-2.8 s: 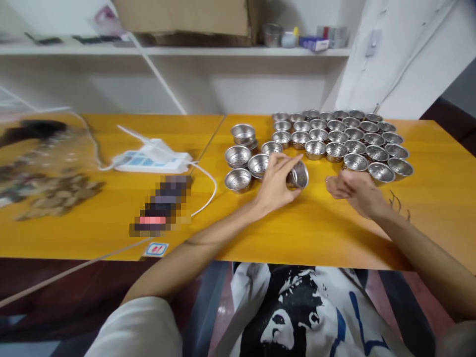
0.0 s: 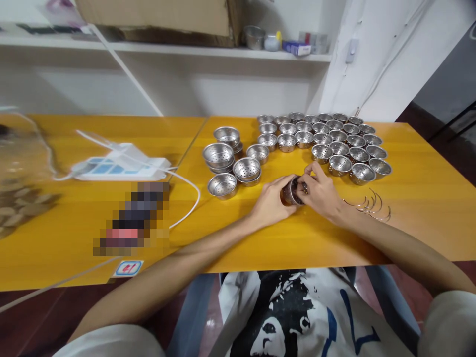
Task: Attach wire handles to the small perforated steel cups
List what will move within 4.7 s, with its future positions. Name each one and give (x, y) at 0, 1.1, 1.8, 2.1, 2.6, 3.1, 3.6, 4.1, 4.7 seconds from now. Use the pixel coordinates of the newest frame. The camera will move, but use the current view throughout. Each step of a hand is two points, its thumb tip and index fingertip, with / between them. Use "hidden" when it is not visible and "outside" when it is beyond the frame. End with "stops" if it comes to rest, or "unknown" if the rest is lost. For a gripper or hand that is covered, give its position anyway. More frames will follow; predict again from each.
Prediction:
small perforated steel cup: (292, 191) (287, 186) (266, 152) (258, 138) (245, 116) (247, 162) (242, 164) stops
small perforated steel cup: (257, 153) (257, 153) (256, 153) (256, 153) (256, 152) (282, 171) (294, 184) (293, 189) (291, 186)
left hand: (295, 205)/(301, 177) (284, 197)/(288, 168) (265, 160)/(256, 145) (265, 164)/(261, 142) (257, 130)/(246, 112) (251, 176)/(248, 156) (303, 200)/(299, 171) (298, 202)/(300, 178) (294, 197)/(296, 176)
right hand: (301, 186)/(297, 186) (326, 166)/(329, 188) (329, 160)/(329, 163) (292, 152)/(289, 147) (261, 161)/(256, 161) (281, 177)/(280, 171) (297, 184)/(292, 172) (302, 183)/(301, 185) (304, 172)/(318, 188)

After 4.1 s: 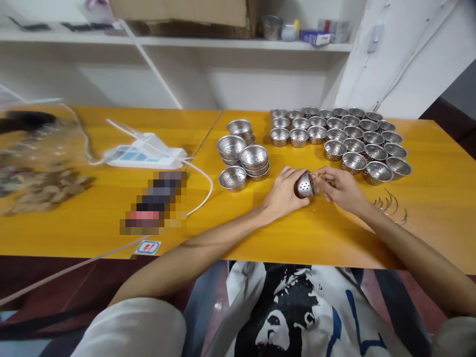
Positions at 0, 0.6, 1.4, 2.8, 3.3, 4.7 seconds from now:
small perforated steel cup: (304, 184) (302, 180) (227, 172) (233, 172) (233, 172) hidden
small perforated steel cup: (354, 163) (354, 163) (353, 162) (307, 188) (309, 199) (228, 168)
left hand: (308, 198)/(311, 174) (304, 193)/(308, 172) (242, 179)/(220, 166) (314, 199)/(318, 174) (307, 214)/(322, 191) (245, 185)/(231, 160)
right hand: (314, 179)/(312, 181) (317, 167)/(330, 184) (362, 159)/(354, 156) (314, 205)/(315, 200) (315, 211)/(321, 210) unknown

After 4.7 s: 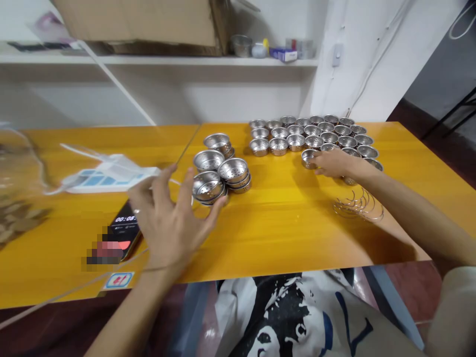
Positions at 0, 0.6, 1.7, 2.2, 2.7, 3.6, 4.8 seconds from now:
small perforated steel cup: hidden (292, 191) hidden (270, 173) (270, 173) (270, 173) hidden
small perforated steel cup: (352, 174) (352, 174) (347, 174) (324, 180) (305, 188) (295, 195) (277, 162)
left hand: (224, 200)/(206, 176) (292, 203)/(302, 168) (287, 185)/(289, 171) (292, 191)/(299, 183) (299, 203)/(295, 174) (295, 203)/(300, 182) (280, 174)/(281, 157)

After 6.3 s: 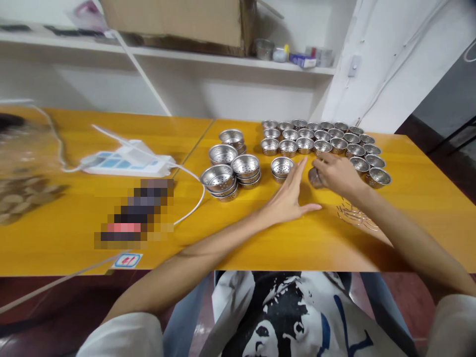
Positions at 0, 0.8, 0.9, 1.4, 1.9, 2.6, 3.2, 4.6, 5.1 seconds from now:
small perforated steel cup: (318, 177) (301, 187) (301, 187) (291, 165) (285, 161) (260, 152) stops
small perforated steel cup: (359, 166) (359, 166) (359, 166) (359, 166) (359, 166) (339, 168) (300, 185) (232, 131) (232, 131)
small perforated steel cup: (322, 147) (322, 147) (322, 147) (322, 147) (322, 147) (322, 147) (322, 147) (320, 150) (312, 172)
left hand: (317, 203)/(310, 158) (304, 197)/(305, 174) (302, 197)/(305, 174) (294, 176)/(295, 153) (290, 171)/(287, 167) (313, 189)/(312, 149) (304, 196)/(303, 168) unknown
right hand: (318, 169)/(312, 168) (305, 177)/(315, 193) (306, 178)/(317, 194) (344, 173)/(350, 192) (366, 165)/(363, 167) (341, 161)/(332, 159) (302, 189)/(310, 195) (319, 144)/(313, 140) (312, 162)/(307, 160)

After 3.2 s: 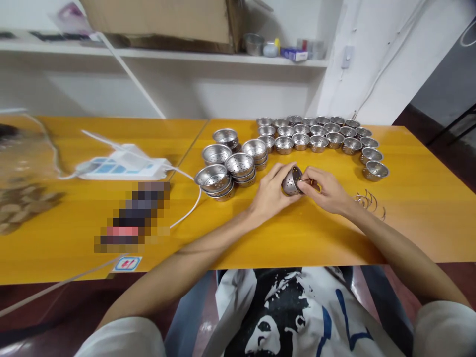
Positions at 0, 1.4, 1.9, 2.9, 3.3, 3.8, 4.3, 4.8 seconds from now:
small perforated steel cup: (292, 180) (223, 129) stops
small perforated steel cup: (318, 143) (316, 145) (308, 167) (296, 190) (296, 191) (205, 137) (217, 148) (212, 149)
small perforated steel cup: (283, 145) (283, 145) (283, 145) (283, 145) (283, 145) (283, 145) (283, 145) (302, 178)
right hand: (297, 184)/(306, 190) (315, 139)/(309, 134) (308, 157)/(303, 155) (298, 198)/(300, 194) (299, 201)/(309, 204) unknown

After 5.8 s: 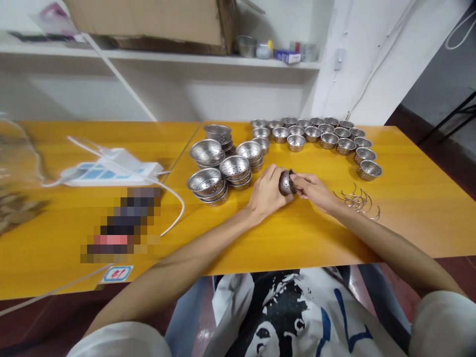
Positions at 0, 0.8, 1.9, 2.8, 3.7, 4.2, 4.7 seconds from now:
small perforated steel cup: (287, 182) (256, 141) (249, 145) stops
small perforated steel cup: (296, 143) (296, 143) (292, 171) (287, 186) (255, 168) (236, 158) (233, 163)
small perforated steel cup: (296, 131) (296, 131) (296, 131) (296, 131) (296, 131) (284, 157) (287, 191)
left hand: (288, 192)/(288, 175) (258, 151)/(254, 132) (300, 194)/(296, 145) (291, 196)/(295, 175) unknown
right hand: (287, 175)/(299, 189) (325, 197)/(331, 199) (303, 184)/(294, 184) (292, 186)/(305, 195) (297, 148)/(302, 151) (288, 164)/(288, 163) (296, 201)/(299, 204)

